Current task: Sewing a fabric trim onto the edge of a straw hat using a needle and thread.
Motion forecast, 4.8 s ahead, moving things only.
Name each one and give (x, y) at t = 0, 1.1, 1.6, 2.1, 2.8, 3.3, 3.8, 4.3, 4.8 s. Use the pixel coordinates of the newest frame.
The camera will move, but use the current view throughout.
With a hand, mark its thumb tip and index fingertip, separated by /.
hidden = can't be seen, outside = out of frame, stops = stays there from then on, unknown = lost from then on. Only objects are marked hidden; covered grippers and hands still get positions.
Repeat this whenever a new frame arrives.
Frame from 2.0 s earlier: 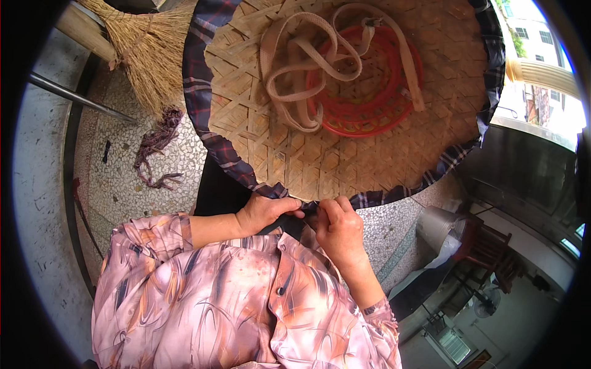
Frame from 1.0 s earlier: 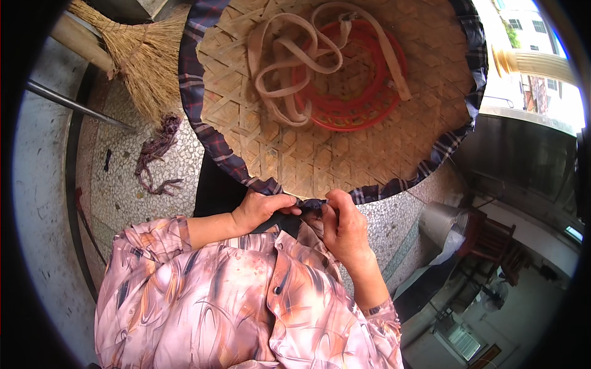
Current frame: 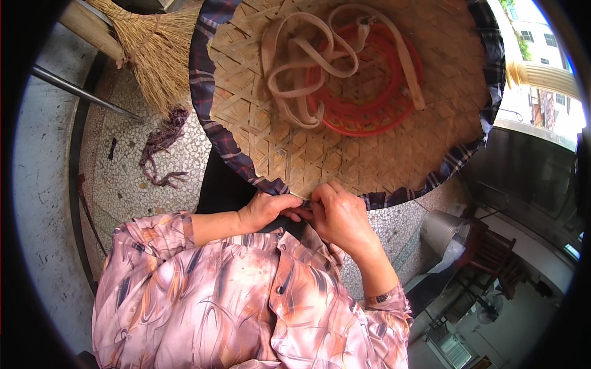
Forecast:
sewing needle with thread: hidden (331, 214) (323, 211) (322, 215) (319, 212) (319, 212) hidden hidden hidden
right hand: (318, 206)/(321, 201) (338, 221)/(339, 215) (329, 219)/(330, 212) (329, 222)/(331, 215) (328, 221)/(327, 212) (330, 220)/(327, 213) (326, 221)/(324, 213) (327, 221)/(329, 218) (321, 206)/(330, 201)

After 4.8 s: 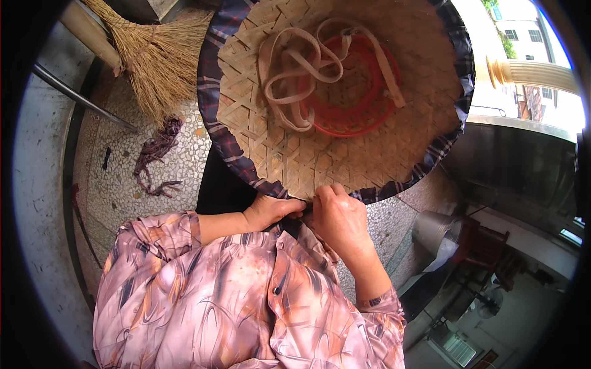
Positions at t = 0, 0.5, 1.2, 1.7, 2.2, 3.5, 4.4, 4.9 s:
sewing needle with thread: hidden hidden (320, 149) (352, 110) (309, 206) (308, 204) hidden hidden
left hand: (300, 208)/(298, 212) (302, 206)/(301, 207) (301, 203)/(300, 200) (298, 200)/(299, 204) stops
right hand: (316, 205)/(325, 200) (303, 204)/(315, 195) (333, 151)/(321, 146) (363, 125)/(357, 98) (316, 212)/(316, 208) (313, 210)/(313, 208) (314, 215)/(318, 216) (318, 219)/(318, 214)

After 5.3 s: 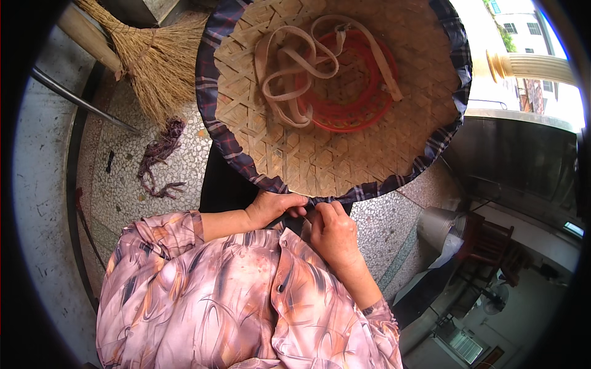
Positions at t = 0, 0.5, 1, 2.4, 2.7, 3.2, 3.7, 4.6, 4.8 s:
sewing needle with thread: (313, 208) (311, 204) hidden hidden hidden hidden (306, 184) (312, 193) (312, 187)
right hand: (319, 216)/(319, 209) (317, 213)/(318, 209) (318, 214)/(319, 213) (314, 204)/(318, 204) (316, 199)/(319, 200) (311, 198)/(318, 192) (311, 187)/(315, 186) (318, 193)/(322, 194) (316, 193)/(321, 192)

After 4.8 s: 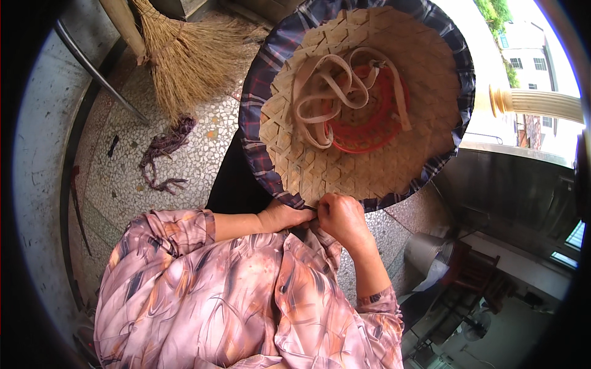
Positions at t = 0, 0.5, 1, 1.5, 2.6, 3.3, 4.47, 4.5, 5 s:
sewing needle with thread: (318, 201) (321, 185) (323, 166) (366, 165) (313, 202) (312, 212) (314, 212) stops
left hand: (311, 216)/(312, 215) (313, 212)/(312, 211) (311, 213)/(311, 207) (302, 201)/(303, 206) (297, 192)/(297, 196) (298, 199)/(298, 205) (303, 207)/(305, 214) stops
right hand: (322, 207)/(326, 207) (319, 207)/(325, 205) (326, 165)/(323, 168) (380, 170)/(366, 160) (317, 207)/(319, 202) (320, 218)/(319, 212) (317, 221)/(318, 218) stops

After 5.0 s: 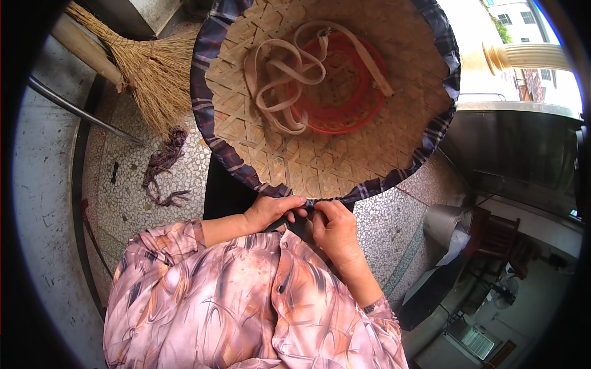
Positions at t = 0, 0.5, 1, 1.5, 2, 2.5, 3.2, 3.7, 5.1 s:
sewing needle with thread: (312, 206) hidden hidden hidden hidden (307, 160) (357, 128) (342, 169) (256, 100)
left hand: (300, 199)/(305, 205) (299, 199)/(304, 207) (300, 198)/(305, 204) (301, 199)/(305, 202) (308, 197)/(305, 206) (306, 200)/(306, 198) (299, 192)/(300, 200) (289, 181)/(291, 184) (292, 185)/(295, 193)
right hand: (319, 211)/(317, 206) (316, 212)/(317, 209) (319, 209)/(320, 208) (315, 205)/(317, 204) (310, 205)/(319, 194) (311, 163)/(311, 165) (367, 133)/(351, 122) (346, 171)/(343, 166) (269, 104)/(261, 92)

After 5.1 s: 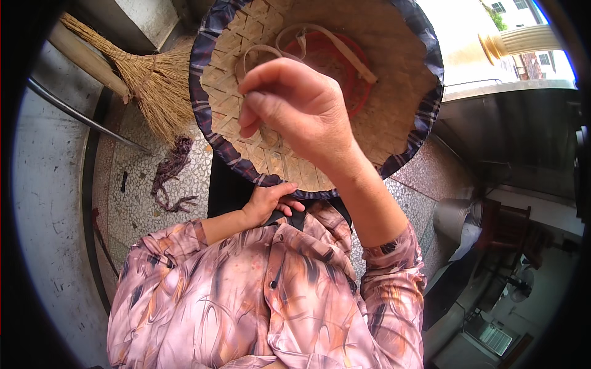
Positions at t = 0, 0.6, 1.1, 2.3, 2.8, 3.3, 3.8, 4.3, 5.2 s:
sewing needle with thread: (244, 95) (312, 196) (321, 199) (309, 142) (384, 108) (325, 70) (313, 206) stops
right hand: (255, 98)/(248, 88) (318, 203)/(322, 199) (328, 202)/(329, 198) (313, 144)/(312, 148) (392, 119)/(374, 105) (340, 75)/(322, 62) (324, 207)/(323, 200) (320, 211)/(318, 202) (318, 210)/(316, 206)

